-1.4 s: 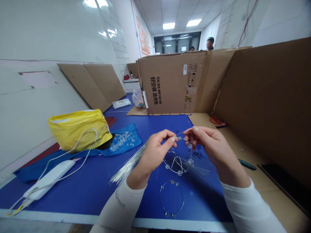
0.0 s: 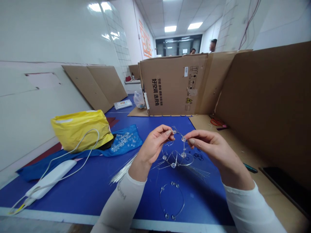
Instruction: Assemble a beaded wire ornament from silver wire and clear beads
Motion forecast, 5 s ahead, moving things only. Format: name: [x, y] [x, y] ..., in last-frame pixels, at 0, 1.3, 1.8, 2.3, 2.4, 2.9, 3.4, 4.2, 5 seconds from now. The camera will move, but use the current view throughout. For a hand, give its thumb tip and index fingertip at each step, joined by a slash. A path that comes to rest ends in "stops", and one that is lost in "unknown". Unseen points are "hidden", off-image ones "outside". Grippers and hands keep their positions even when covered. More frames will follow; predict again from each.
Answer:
beaded wire ornament with petal loops: [174, 150] [183, 150] [181, 158] [177, 144] [176, 142] [175, 140] [177, 140] [184, 139] [184, 140]
left hand: [172, 131]/[172, 133] [174, 141]/[177, 143] [177, 141]/[179, 144] [170, 128]/[168, 130] [168, 127]/[168, 129] [166, 125]/[166, 127] [169, 129]/[170, 129] [173, 132]/[175, 132] [174, 133]/[173, 136]
right hand: [188, 141]/[184, 141] [194, 137]/[191, 138] [189, 140]/[184, 143] [189, 132]/[184, 131] [187, 135]/[183, 134] [184, 140]/[183, 142] [186, 135]/[186, 140] [193, 134]/[193, 139] [193, 133]/[192, 138]

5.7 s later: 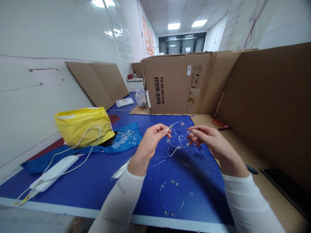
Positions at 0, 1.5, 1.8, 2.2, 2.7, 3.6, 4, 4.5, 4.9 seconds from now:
beaded wire ornament with petal loops: [178, 137] [184, 136] [185, 134] [183, 140] [184, 143] [177, 136] [179, 138] [181, 139] [183, 136]
left hand: [170, 129]/[170, 132] [172, 130]/[174, 127] [172, 130]/[176, 132] [174, 133]/[176, 132] [175, 134]/[176, 136] [168, 127]/[169, 131] [171, 128]/[173, 132] [175, 136]/[177, 136] [174, 133]/[178, 134]
right hand: [190, 130]/[187, 131] [191, 132]/[192, 136] [193, 131]/[191, 134] [190, 134]/[192, 139] [190, 133]/[192, 138] [193, 125]/[190, 127] [188, 131]/[187, 125] [189, 131]/[188, 134] [190, 131]/[189, 131]

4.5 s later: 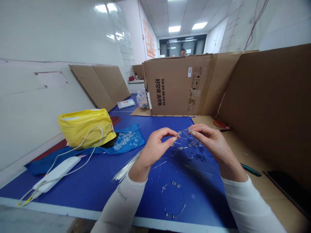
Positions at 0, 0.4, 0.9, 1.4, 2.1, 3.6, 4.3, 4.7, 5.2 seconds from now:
beaded wire ornament with petal loops: [183, 140] [184, 137] [187, 135] [184, 139] [184, 142] [181, 144] [186, 136] [174, 141] [174, 137]
left hand: [177, 138]/[179, 137] [175, 135]/[180, 135] [176, 135]/[181, 135] [175, 134]/[177, 133] [178, 137]/[177, 135] [176, 134]/[174, 135] [173, 127]/[179, 129] [172, 128]/[182, 125] [162, 123]/[173, 116]
right hand: [191, 132]/[190, 135] [191, 133]/[190, 133] [194, 132]/[193, 131] [194, 133]/[193, 133] [192, 133]/[191, 133] [189, 135]/[190, 140] [193, 130]/[193, 134] [173, 147]/[170, 148] [187, 132]/[185, 130]

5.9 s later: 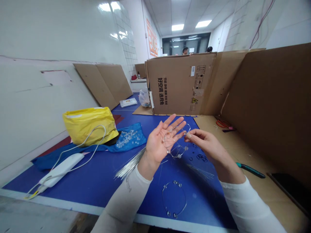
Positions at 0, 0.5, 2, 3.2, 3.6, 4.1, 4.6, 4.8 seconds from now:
beaded wire ornament with petal loops: [176, 138] [183, 139] [190, 132] [189, 133] stops
left hand: [164, 121]/[176, 115] [167, 123]/[179, 123] [182, 131]/[185, 131] [180, 141]/[187, 132] [184, 140]/[189, 132] [184, 135]/[190, 131] [182, 132]/[189, 131] [180, 131]/[187, 130]
right hand: [185, 134]/[186, 139] [190, 132]/[192, 137] [199, 127]/[199, 132] [197, 128]/[198, 133] [199, 127]/[200, 132] stops

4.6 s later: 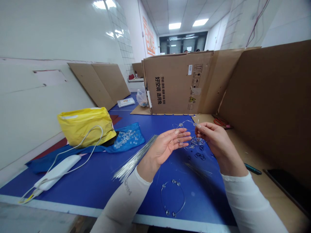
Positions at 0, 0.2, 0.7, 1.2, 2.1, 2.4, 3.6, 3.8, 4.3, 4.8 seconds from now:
beaded wire ornament with petal loops: [187, 133] [185, 133] [181, 134] [180, 134] [182, 136] [184, 139] [187, 140] [188, 139] [204, 131] [211, 129]
left hand: [180, 132]/[187, 130] [178, 130]/[185, 130] [175, 130]/[182, 128] [175, 128]/[179, 126] [177, 131]/[182, 127] [179, 132]/[184, 130] [181, 134]/[184, 131] [179, 133]/[183, 129] [174, 130]/[176, 125] [174, 130]/[176, 126]
right hand: [195, 126]/[198, 131] [197, 125]/[196, 131] [194, 127]/[190, 131] [192, 129]/[189, 133] [190, 131]/[191, 133] [190, 131]/[193, 136] [194, 131]/[197, 136] [195, 130]/[198, 135] [207, 125]/[208, 128] [216, 122]/[217, 125]

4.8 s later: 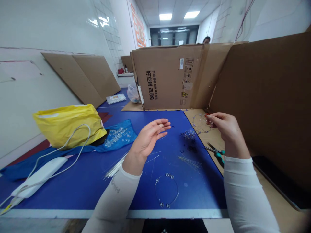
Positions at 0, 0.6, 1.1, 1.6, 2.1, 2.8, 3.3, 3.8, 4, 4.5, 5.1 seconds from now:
beaded wire ornament with petal loops: [201, 123] [215, 127] [216, 135] [214, 136] [219, 129] [217, 128] [209, 111] [200, 114] [201, 110] [220, 108] [257, 108]
left hand: [165, 125]/[168, 121] [161, 123]/[163, 119] [162, 124]/[164, 120] [162, 123]/[164, 120] [161, 123]/[163, 120] [164, 126]/[168, 124] [164, 126]/[167, 125] [163, 125]/[166, 124] [163, 126]/[166, 124] [165, 127]/[168, 125] [180, 162]/[180, 170]
right hand: [206, 116]/[207, 119] [223, 123]/[226, 123] [222, 132]/[226, 132] [222, 129]/[221, 130] [225, 125]/[224, 126] [230, 119]/[228, 120] [226, 107]/[226, 108] [220, 106]/[218, 106] [219, 105]/[218, 106] [236, 107]/[236, 106] [262, 108]/[266, 106]

